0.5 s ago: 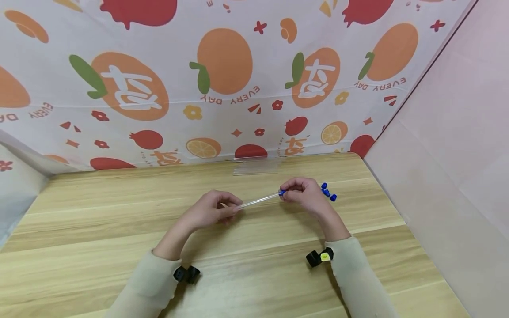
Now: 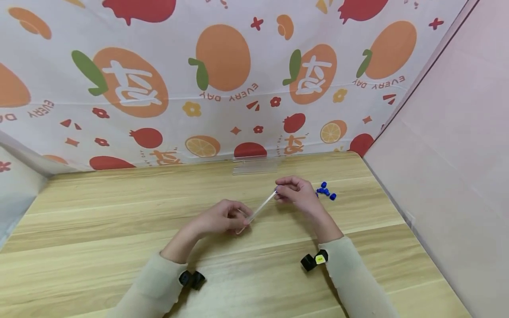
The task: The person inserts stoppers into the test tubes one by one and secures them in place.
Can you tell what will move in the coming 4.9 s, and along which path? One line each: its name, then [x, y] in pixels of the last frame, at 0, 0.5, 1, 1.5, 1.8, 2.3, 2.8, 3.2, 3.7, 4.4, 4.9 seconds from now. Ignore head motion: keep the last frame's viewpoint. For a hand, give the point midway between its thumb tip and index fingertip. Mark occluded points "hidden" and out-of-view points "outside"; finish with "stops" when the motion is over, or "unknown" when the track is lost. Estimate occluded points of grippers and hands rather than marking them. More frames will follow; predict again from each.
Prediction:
clear test tube: [257, 212] [243, 215] [237, 221] stops
blue stopper: [277, 190] [250, 184] [238, 194] stops
left hand: [236, 220] [231, 215] [223, 211] [221, 211] [221, 212] [219, 209] [219, 209] [219, 197] [226, 190] [227, 168] [230, 170]
right hand: [263, 187] [244, 194] [229, 205] [227, 208] [227, 208] [230, 206] [232, 204] [243, 192] [279, 191] [297, 191] [297, 194]

